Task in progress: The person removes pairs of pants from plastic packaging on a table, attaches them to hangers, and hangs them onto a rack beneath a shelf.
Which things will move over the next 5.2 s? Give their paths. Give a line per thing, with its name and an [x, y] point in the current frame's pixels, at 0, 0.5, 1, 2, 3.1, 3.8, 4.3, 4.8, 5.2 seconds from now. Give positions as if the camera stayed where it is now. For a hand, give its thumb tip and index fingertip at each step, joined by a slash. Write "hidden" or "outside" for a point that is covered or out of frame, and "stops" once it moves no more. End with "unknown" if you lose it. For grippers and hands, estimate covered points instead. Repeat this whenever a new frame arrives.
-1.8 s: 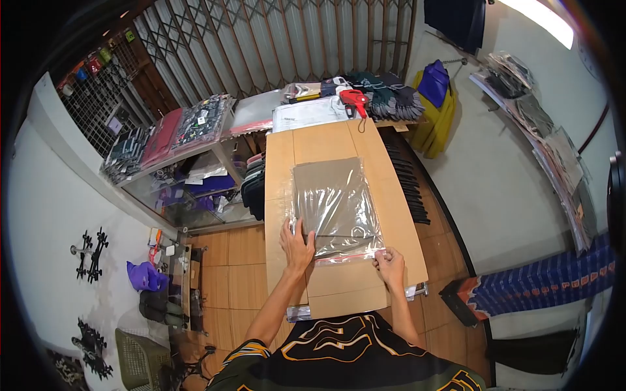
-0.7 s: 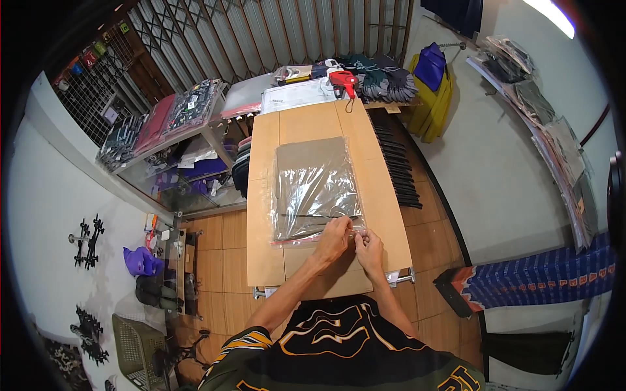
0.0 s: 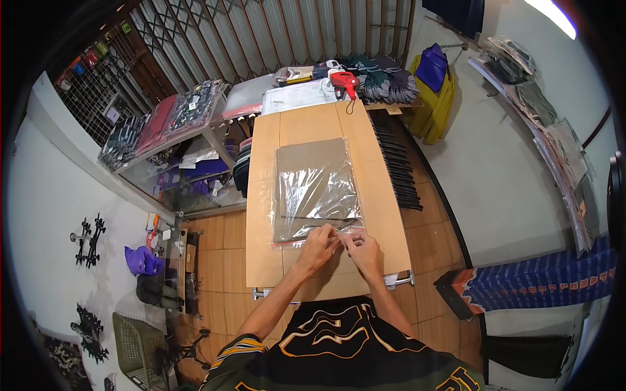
khaki pants: [315, 189] [315, 189] [315, 189] [315, 189] [315, 189] [318, 190] [320, 221] [317, 231] [318, 232]
left hand: [338, 239]/[333, 235] [322, 220]/[316, 218] [308, 239]/[304, 238] [280, 230]/[274, 229] [290, 197]/[284, 185] [306, 164]/[287, 148] [306, 165]/[288, 154] [286, 156]/[269, 148] [276, 149]/[273, 154]
right hand: [348, 237]/[351, 241] [350, 239]/[351, 245] [347, 241]/[350, 246] [347, 241]/[349, 246] [314, 243]/[315, 234] [311, 238]/[315, 236] [310, 276]/[315, 273] [299, 297]/[300, 276] [298, 311]/[292, 280]

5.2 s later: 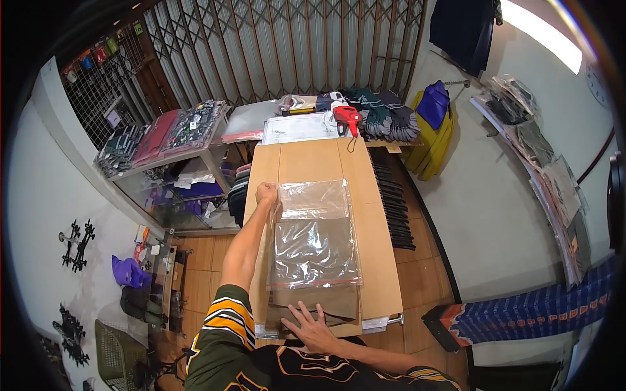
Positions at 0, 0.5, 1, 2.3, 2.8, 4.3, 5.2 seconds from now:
clear plastic bag with red seal strip: [314, 233] [312, 231] [311, 219] [142, 227] [117, 333] [157, 195] [228, 123]
left hand: [274, 183]/[272, 188] [270, 180]/[272, 184] [269, 160]/[271, 163] [60, 235]/[68, 232] [71, 312]/[76, 312] [119, 173]/[123, 176] [207, 90]/[209, 93]
right hand: [290, 349]/[285, 320] [286, 345]/[283, 325] [283, 351]/[285, 320] [226, 380]/[215, 353] [157, 322]/[165, 328] [174, 171]/[176, 172] [253, 83]/[255, 87]

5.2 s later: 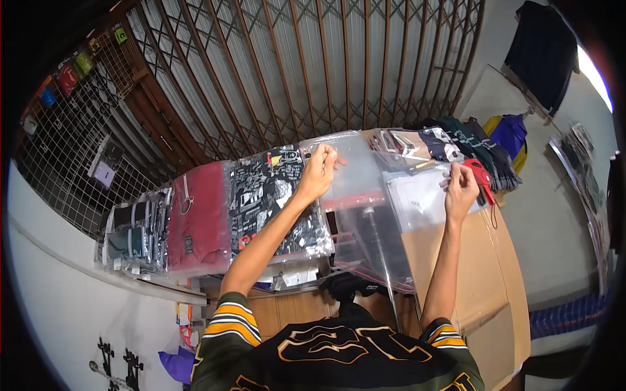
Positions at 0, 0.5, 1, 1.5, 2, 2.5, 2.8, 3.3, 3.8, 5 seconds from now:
clear plastic bag with red seal strip: [379, 215] [349, 169] [343, 167] [343, 163] [343, 166] [343, 166] [344, 165] [348, 173] stops
left hand: [333, 152]/[334, 156] [311, 131]/[309, 132] [314, 124]/[313, 128] [334, 187]/[330, 175] [333, 209]/[331, 188] [348, 225]/[342, 199] [352, 221]/[344, 196] [352, 300]/[366, 282] [317, 365]/[315, 349] outside
right hand: [454, 165]/[451, 168] [379, 118]/[386, 111] [341, 197]/[350, 177] [340, 195]/[355, 176] [358, 189]/[363, 173] [363, 189]/[369, 175] [364, 191]/[372, 179] [359, 297]/[361, 292] [364, 359]/[367, 356] outside

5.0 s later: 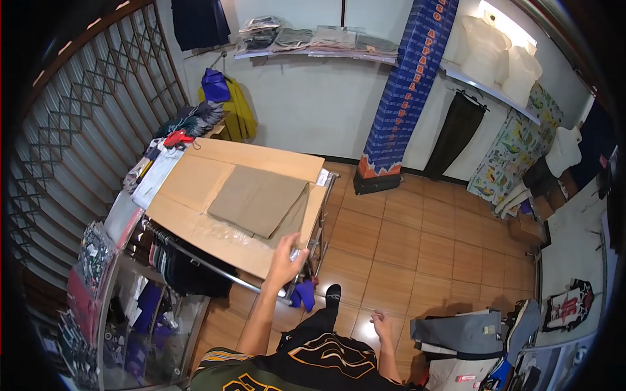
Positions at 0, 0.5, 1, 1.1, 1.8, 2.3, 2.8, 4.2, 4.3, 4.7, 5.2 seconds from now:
khaki pants: [260, 202] [260, 202] [256, 202] [257, 204] [255, 206] [248, 202] [243, 193] [256, 186] [256, 186] [254, 194] [253, 215]
left hand: [306, 251]/[297, 235] [318, 226]/[292, 209] [316, 213]/[290, 207] [315, 209]/[288, 208] [289, 190]/[265, 211] [254, 202]/[228, 215] [227, 198]/[203, 204] [278, 211]/[271, 203] [266, 201]/[257, 197] [226, 187]/[211, 189] [210, 192]/[202, 199]
right hand: [373, 314]/[375, 311] [361, 223]/[362, 219] [280, 163]/[277, 159] [267, 164]/[262, 160] [244, 185]/[231, 180] [260, 182]/[253, 170] [271, 197]/[260, 179] [306, 159]/[303, 155] [295, 173]/[291, 163] [285, 214]/[275, 190] unknown

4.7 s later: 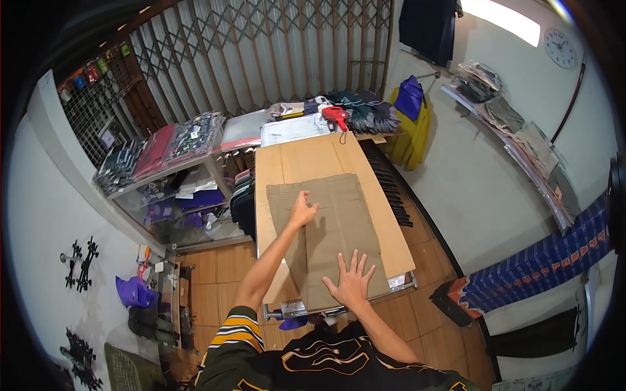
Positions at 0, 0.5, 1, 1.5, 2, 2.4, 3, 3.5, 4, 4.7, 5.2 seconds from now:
khaki pants: [328, 237] [328, 239] [328, 238] [338, 263] [345, 291] [339, 278] [331, 243] stops
left hand: [318, 205]/[307, 193] [312, 190]/[303, 187] [319, 190]/[317, 185] [350, 343]/[355, 334] [361, 381]/[365, 374] [354, 380]/[352, 372] outside outside outside/[215, 390] [148, 342]/[149, 340] [85, 296]/[87, 297]

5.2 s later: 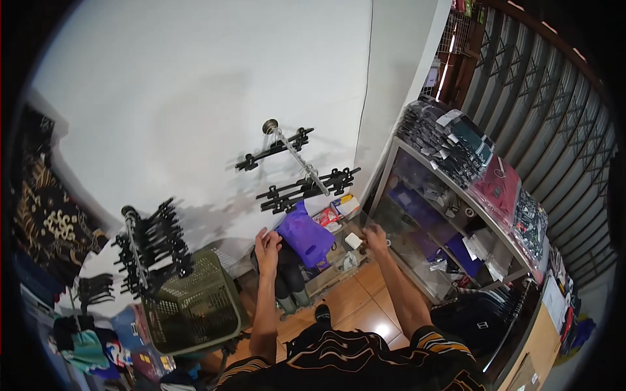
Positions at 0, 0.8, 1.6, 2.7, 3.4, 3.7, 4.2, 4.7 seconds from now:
black clip hanger: [309, 195] [306, 189] [376, 277] outside hidden outside outside [540, 372]
left hand: [274, 234]/[268, 230] [266, 202]/[270, 205] [344, 255]/[342, 258] outside outside outside [520, 387]/[520, 380] [527, 366]/[530, 353]
right hand: [364, 229]/[368, 224] [355, 180]/[354, 188] [409, 294]/[407, 296] outside unknown

